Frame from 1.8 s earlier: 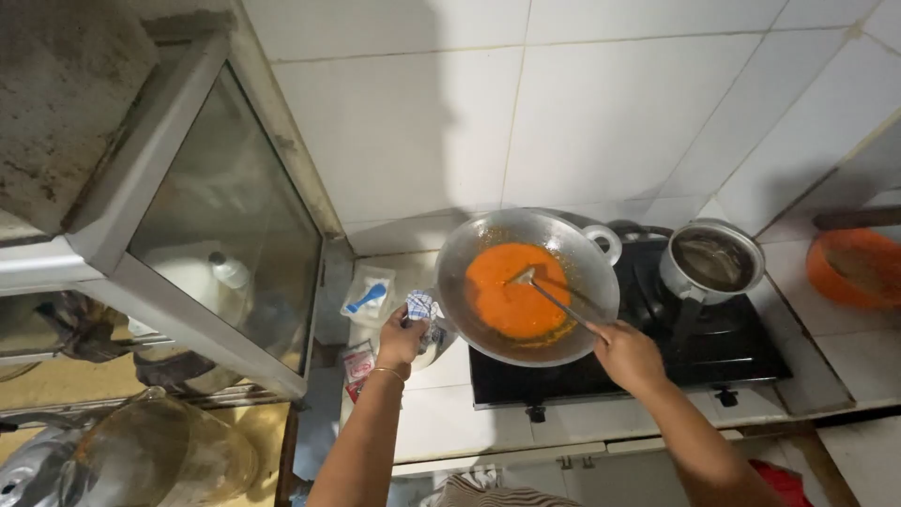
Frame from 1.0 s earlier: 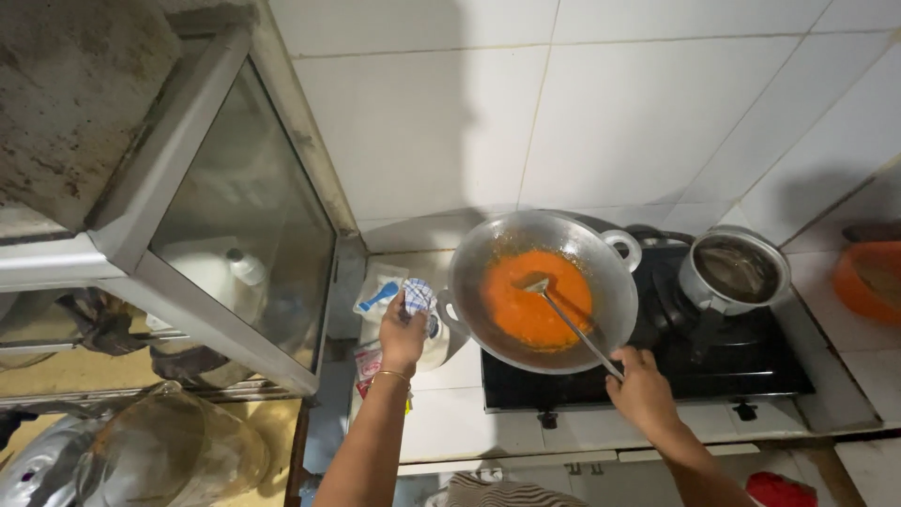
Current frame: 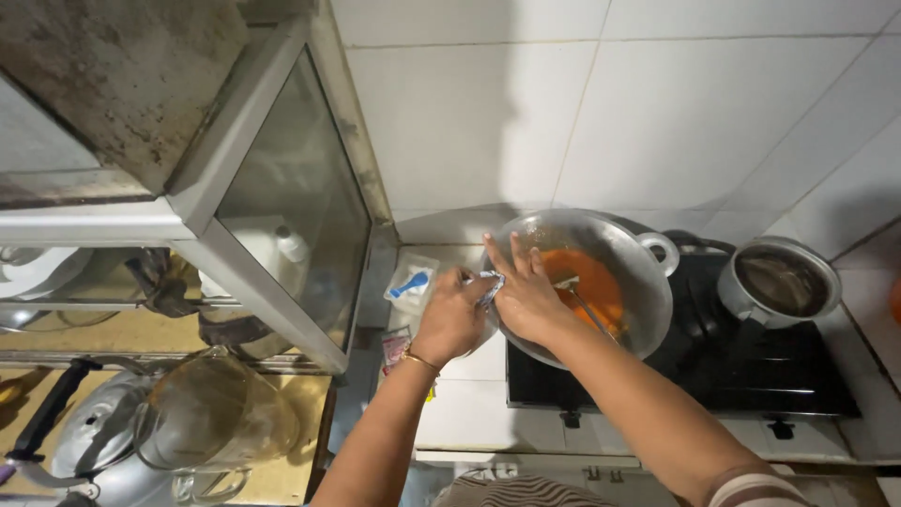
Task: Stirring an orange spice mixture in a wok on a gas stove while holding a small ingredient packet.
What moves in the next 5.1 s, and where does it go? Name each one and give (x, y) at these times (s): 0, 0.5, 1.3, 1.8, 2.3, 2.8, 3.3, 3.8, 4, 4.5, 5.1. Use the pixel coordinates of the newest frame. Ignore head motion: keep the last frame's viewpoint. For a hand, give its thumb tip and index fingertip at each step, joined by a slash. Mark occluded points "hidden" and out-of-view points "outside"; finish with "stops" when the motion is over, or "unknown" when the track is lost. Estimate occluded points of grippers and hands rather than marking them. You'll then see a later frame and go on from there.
long-handled metal spatula: (593, 313) (596, 312) (601, 312) (594, 295) (627, 330) (651, 337) (603, 286) (609, 271) (640, 286) (668, 339) (658, 337)
small crumpled blue-and-white packet: (487, 289) (490, 309) (458, 298) (463, 297) stops
left hand: (478, 303)/(498, 283) (480, 311)/(493, 310) (455, 307)/(452, 294) (464, 305)/(454, 292) stops
right hand: (508, 302)/(501, 289) (539, 313)/(525, 294) (639, 378)/(636, 355) (622, 338)/(616, 327) (685, 373)/(667, 357) (701, 387)/(684, 371) (633, 330)/(636, 322) (650, 316)/(641, 307) (678, 333)/(667, 317) (714, 385)/(709, 384) (702, 383)/(690, 371)

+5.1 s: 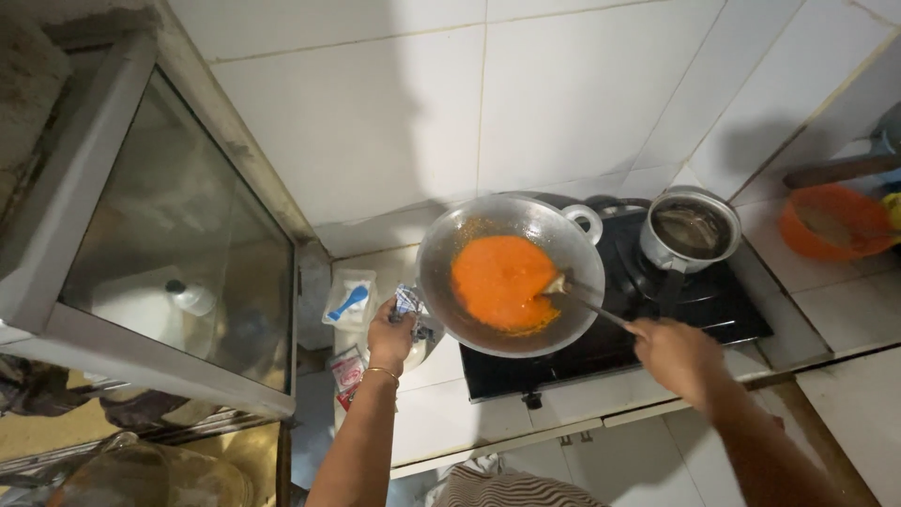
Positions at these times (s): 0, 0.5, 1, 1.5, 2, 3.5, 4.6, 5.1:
long-handled metal spatula: (595, 307) (535, 257) (504, 276) (527, 293) (514, 261) (581, 322) (522, 271) (557, 252)
right hand: (641, 343)/(630, 333) (562, 299)/(555, 286) (528, 315)/(525, 303) (575, 332)/(560, 318) (532, 303)/(529, 288) (645, 336)/(630, 333) (570, 309)/(558, 299) (604, 291)/(591, 279)

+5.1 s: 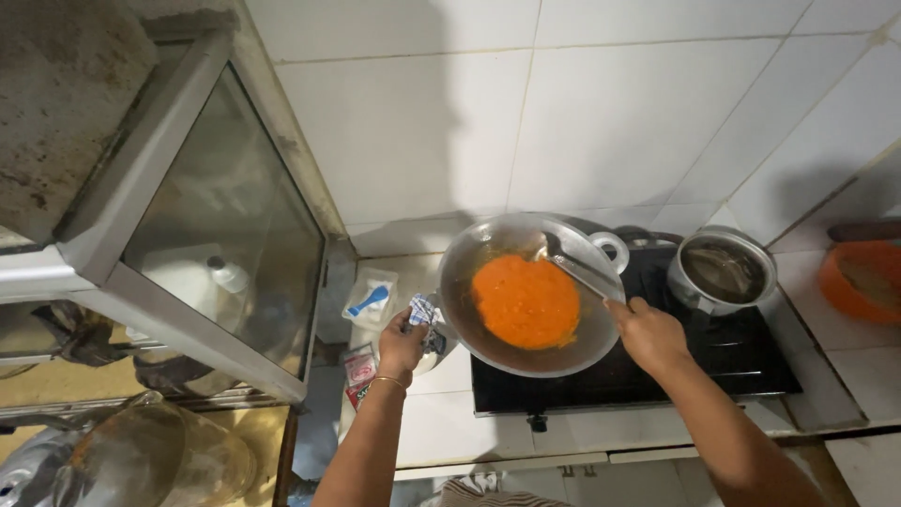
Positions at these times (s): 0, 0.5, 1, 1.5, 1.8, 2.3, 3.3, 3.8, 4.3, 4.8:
long-handled metal spatula: (579, 276) (623, 329) (638, 361) (563, 322) (543, 294) (537, 279) (630, 339) (580, 309) (546, 275) (537, 312)
right hand: (622, 321)/(610, 307) (673, 368)/(658, 355) (700, 397)/(685, 382) (595, 366)/(590, 352) (575, 336)/(583, 344) (568, 317)/(570, 311) (692, 376)/(672, 359) (619, 346)/(612, 335) (573, 317)/(573, 311) (578, 349)/(565, 338)

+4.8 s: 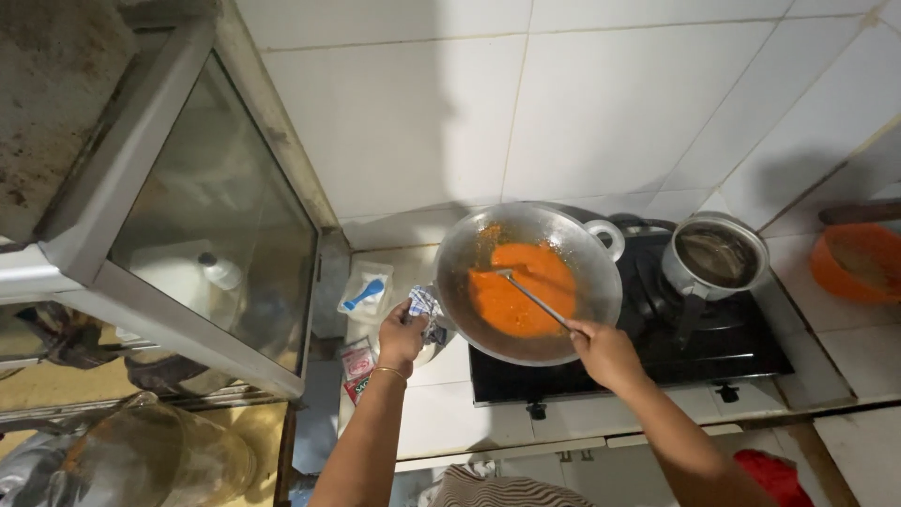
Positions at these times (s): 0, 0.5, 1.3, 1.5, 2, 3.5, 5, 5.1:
long-handled metal spatula: (535, 299) (573, 327) (546, 318) (538, 298) (534, 267) (587, 316) (568, 332) (581, 332)
right hand: (576, 334)/(563, 323) (634, 359)/(617, 350) (588, 361)/(580, 344) (577, 342)/(570, 331) (569, 307)/(562, 296) (632, 354)/(617, 340) (637, 359)/(619, 349) (648, 361)/(629, 349)

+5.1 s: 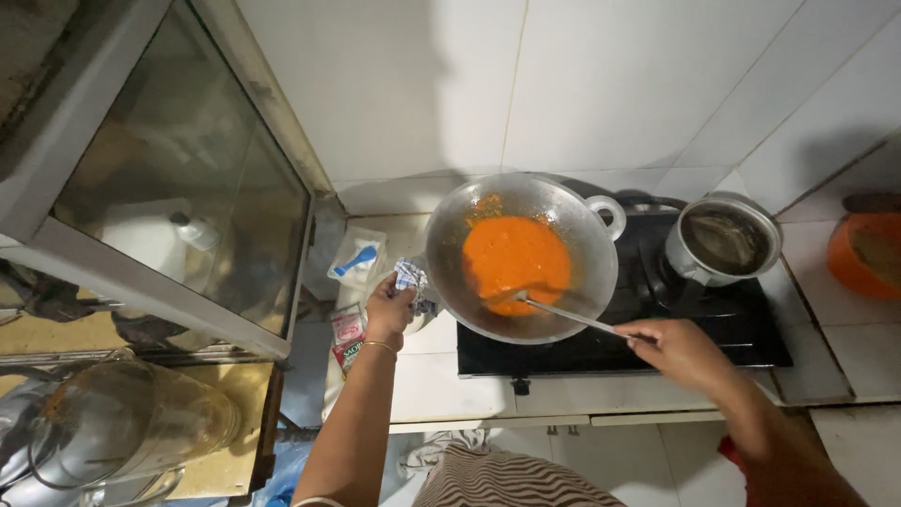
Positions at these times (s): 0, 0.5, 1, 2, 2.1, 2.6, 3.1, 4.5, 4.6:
long-handled metal spatula: (569, 314) (539, 246) (548, 228) (606, 311) (612, 318) (572, 305) (546, 269) (561, 312) (580, 321)
right hand: (634, 348)/(616, 335) (605, 281)/(590, 274) (604, 257)/(593, 251) (658, 356)/(644, 336) (670, 367)/(656, 342) (616, 354)/(602, 332) (580, 307)/(578, 299) (617, 350)/(603, 337) (636, 359)/(619, 344)

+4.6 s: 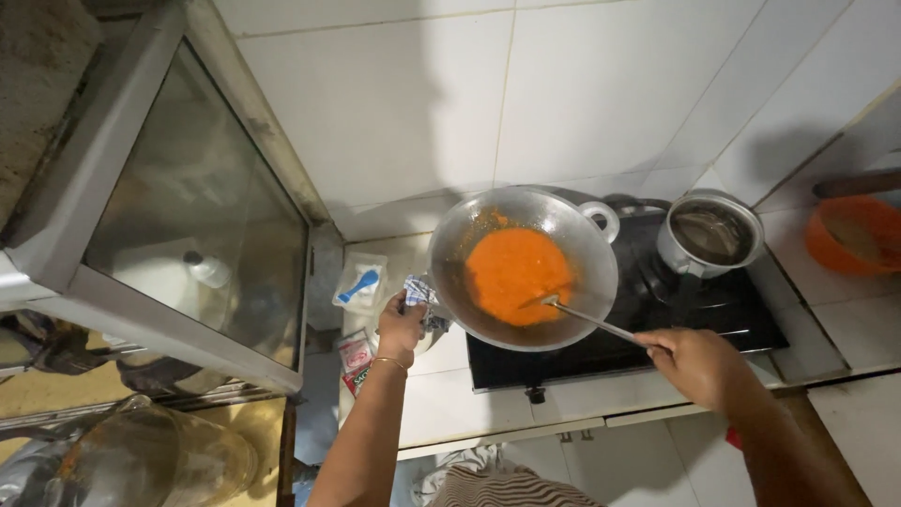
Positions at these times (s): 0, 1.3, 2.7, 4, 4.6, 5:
long-handled metal spatula: (593, 321) (536, 246) (583, 311) (522, 255) (529, 263) (520, 252)
right hand: (652, 351)/(632, 339) (575, 284)/(570, 277) (632, 345)/(618, 335) (539, 304)/(534, 286) (553, 312)/(546, 297) (535, 297)/(533, 282)

